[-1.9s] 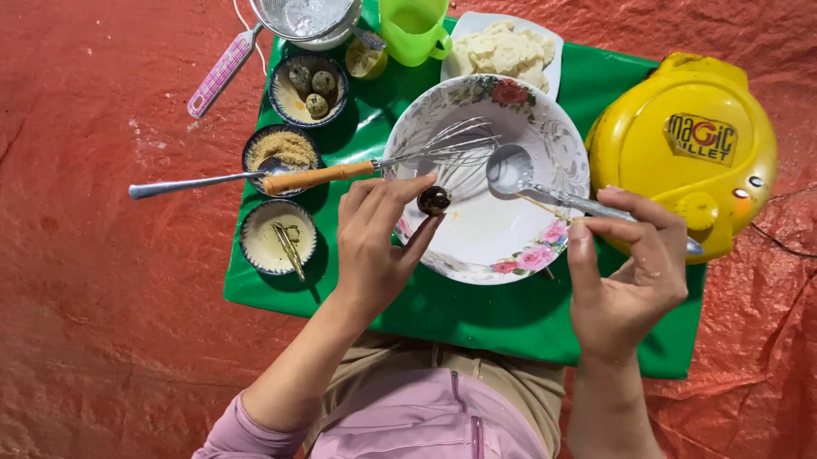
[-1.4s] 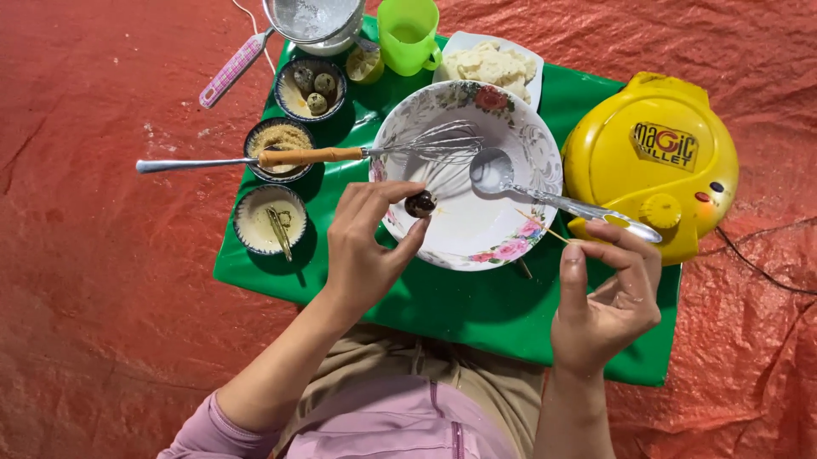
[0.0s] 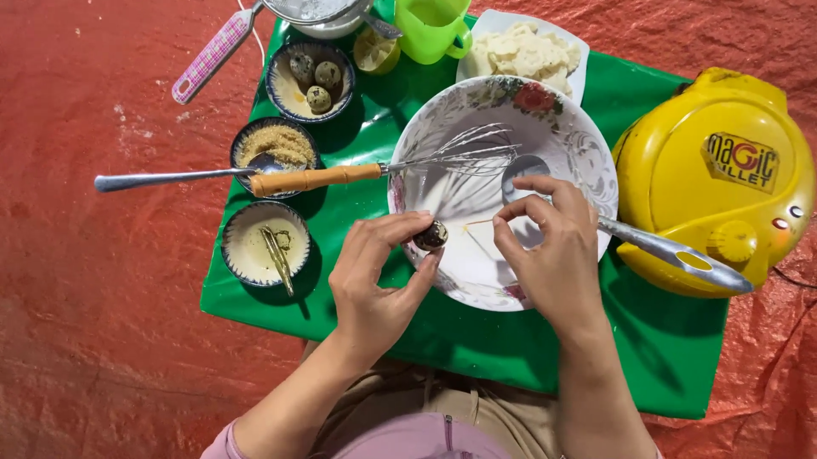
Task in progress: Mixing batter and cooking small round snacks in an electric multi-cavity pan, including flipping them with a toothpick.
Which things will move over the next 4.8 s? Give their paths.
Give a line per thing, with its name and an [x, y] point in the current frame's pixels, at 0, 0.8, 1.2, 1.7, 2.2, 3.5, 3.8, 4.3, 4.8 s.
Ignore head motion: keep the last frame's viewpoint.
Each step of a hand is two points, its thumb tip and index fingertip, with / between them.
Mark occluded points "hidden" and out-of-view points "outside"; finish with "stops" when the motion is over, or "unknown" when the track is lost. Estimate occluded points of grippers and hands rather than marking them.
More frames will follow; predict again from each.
dark speckled quail egg: [430, 236] [450, 240] [432, 228] [427, 227] [422, 226] [421, 227] [420, 226] [422, 232] [421, 234]
thin toothpick: [480, 222] [479, 245] [492, 233] [473, 217] [468, 221] [467, 209] [534, 179] [486, 232] [473, 229]
left hand: [438, 246]/[432, 221] [451, 242]/[445, 219] [433, 236]/[424, 208] [429, 237]/[416, 205] [428, 237]/[412, 204] [424, 237]/[411, 205] [422, 237]/[408, 205] [426, 240]/[419, 217] [424, 245]/[415, 220]
right hand: [501, 220]/[503, 226] [497, 241]/[497, 248] [533, 233]/[535, 241] [494, 214]/[496, 216] [487, 216]/[489, 218] [487, 204]/[490, 205] [572, 183]/[574, 187] [509, 234]/[513, 238] [494, 230]/[496, 234]

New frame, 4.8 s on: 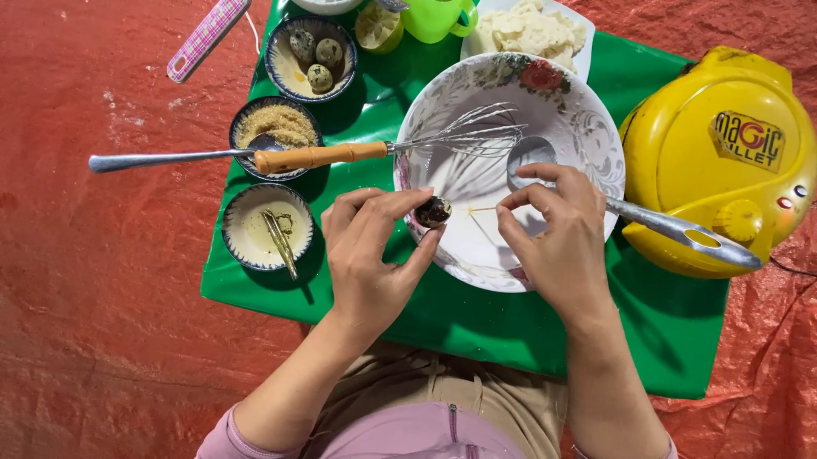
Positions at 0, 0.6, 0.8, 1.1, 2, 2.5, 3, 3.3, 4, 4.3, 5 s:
dark speckled quail egg: [433, 212] [430, 212] [429, 212] [430, 212] [431, 212] [441, 234] [499, 291] [494, 304] [236, 69] [283, 73] [294, 71]
thin toothpick: [483, 209] [480, 208] [479, 208] [478, 208] [494, 202] [608, 229] [552, 308] [525, 309] [193, 52] hidden hidden
left hand: [435, 223]/[428, 197] [432, 223]/[423, 195] [432, 223]/[423, 195] [432, 223]/[425, 193] [435, 225]/[426, 192] [448, 246]/[443, 222] [502, 300]/[507, 277] [499, 312]/[502, 296] [245, 82]/[225, 56] [285, 83]/[270, 62] [291, 82]/[275, 51]
right hand: [504, 210]/[506, 214] [500, 209]/[502, 213] [498, 209]/[499, 211] [496, 209]/[498, 211] [519, 204]/[520, 211] [652, 239]/[655, 252] [601, 316]/[603, 321] [545, 313]/[546, 310] [677, 368]/[670, 364] [680, 367]/[673, 362] [661, 355]/[655, 350]

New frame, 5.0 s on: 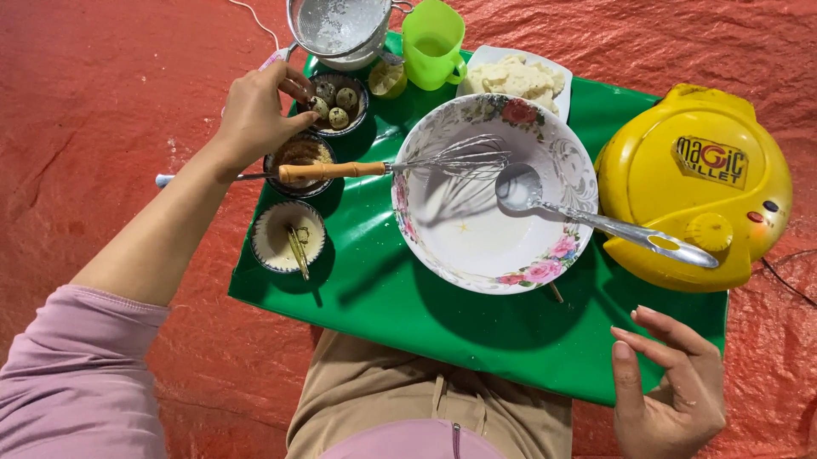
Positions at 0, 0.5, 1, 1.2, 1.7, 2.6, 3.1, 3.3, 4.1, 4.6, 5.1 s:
thick wooden pick: [555, 292] [555, 292] [555, 292] [555, 292] [572, 294] [607, 297] [591, 332] [581, 326] [584, 333] [577, 335] [611, 331]
white tissue: hidden hidden hidden hidden hidden hidden [565, 367] [555, 350] [556, 341] [546, 354] [535, 298]
left hand: [316, 115]/[305, 92] [251, 95]/[220, 63] [242, 308]/[171, 292] [265, 320]/[190, 298] [545, 358]/[547, 343] [550, 287]/[554, 286] [573, 375]/[561, 358] [558, 350]/[544, 335] [545, 348]/[549, 333] [533, 352]/[537, 348] [503, 340]/[535, 319]
right hand: [624, 334]/[621, 332] [647, 335]/[642, 336] [693, 352]/[687, 350] [666, 343]/[662, 342] [560, 289]/[569, 289] [608, 319]/[621, 303] [579, 362]/[573, 359] [558, 362]/[558, 347] [585, 362]/[564, 350] [557, 361]/[561, 361] [595, 352]/[596, 353]

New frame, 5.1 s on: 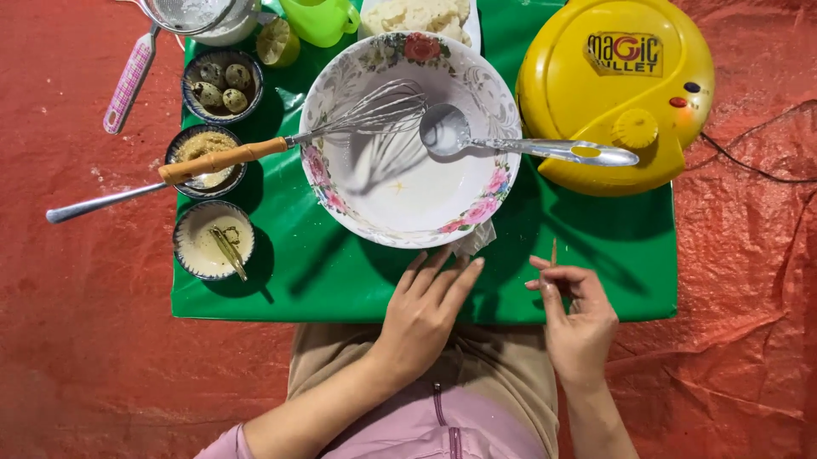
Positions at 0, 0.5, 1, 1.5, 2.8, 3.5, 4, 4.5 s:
thick wooden pick: [554, 254] [527, 242] [501, 230] [501, 230] [508, 216] [396, 164] stops
left hand: [454, 289]/[479, 260] [502, 286]/[477, 235] [493, 299]/[466, 298] [456, 314]/[456, 290] [429, 277]/[429, 259] [379, 263]/[391, 254] [367, 231]/[332, 197] [367, 231]/[333, 198]
right hand: [545, 277]/[546, 278] [510, 236]/[512, 221] [514, 227]/[516, 220] [559, 164]/[576, 139] [519, 239]/[521, 237] [430, 176]/[435, 185] [426, 180]/[430, 186] [421, 179]/[429, 183]

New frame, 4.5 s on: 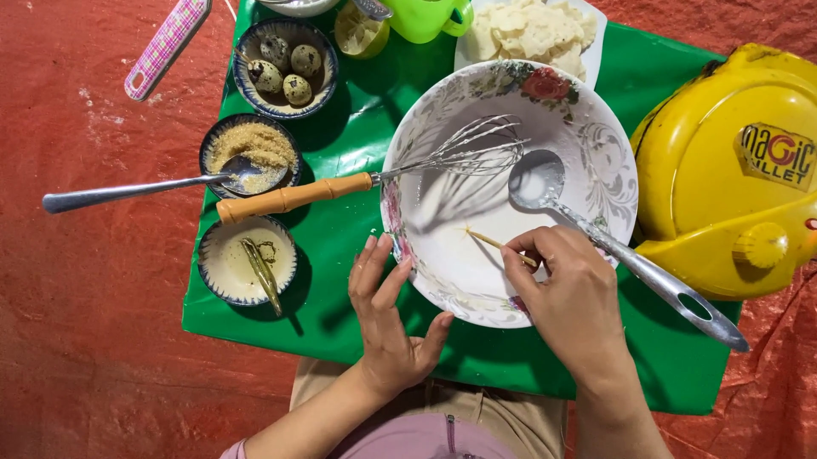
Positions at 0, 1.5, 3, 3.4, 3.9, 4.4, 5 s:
thick wooden pick: [498, 246] [500, 246] [504, 257] [496, 248] [496, 244] [498, 244] [590, 299]
right hand: [508, 251]/[516, 257] [517, 253]/[519, 260] [516, 265]/[521, 272] [508, 253]/[513, 260] [508, 251]/[514, 259] [512, 249]/[516, 257] [619, 324]/[631, 328]

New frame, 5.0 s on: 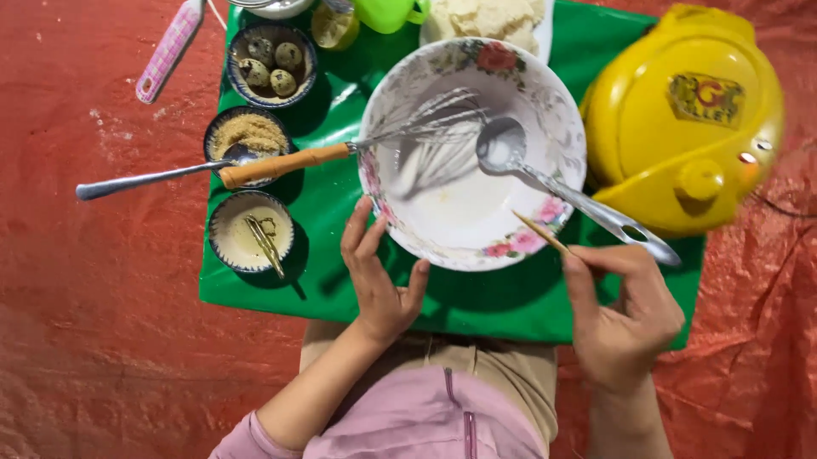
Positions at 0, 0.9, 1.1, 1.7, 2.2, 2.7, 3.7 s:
thick wooden pick: [541, 232] [575, 259] [575, 259] [575, 259] [610, 277] [699, 286] [680, 263]
metal ladle: [571, 196] [571, 196] [571, 196] [571, 196] [571, 196] [559, 215] [564, 261]
left hand: [430, 263]/[387, 219] [437, 268]/[396, 220] [434, 267]/[402, 221] [433, 271]/[402, 222] [568, 320]/[562, 279] [609, 279]/[646, 255] [670, 243]/[712, 199]
right hand: [567, 251]/[576, 252] [591, 269]/[610, 276] [730, 255]/[741, 257] [559, 268]/[576, 256] [594, 288]/[591, 278] [685, 300]/[679, 289] [672, 282]/[651, 277]

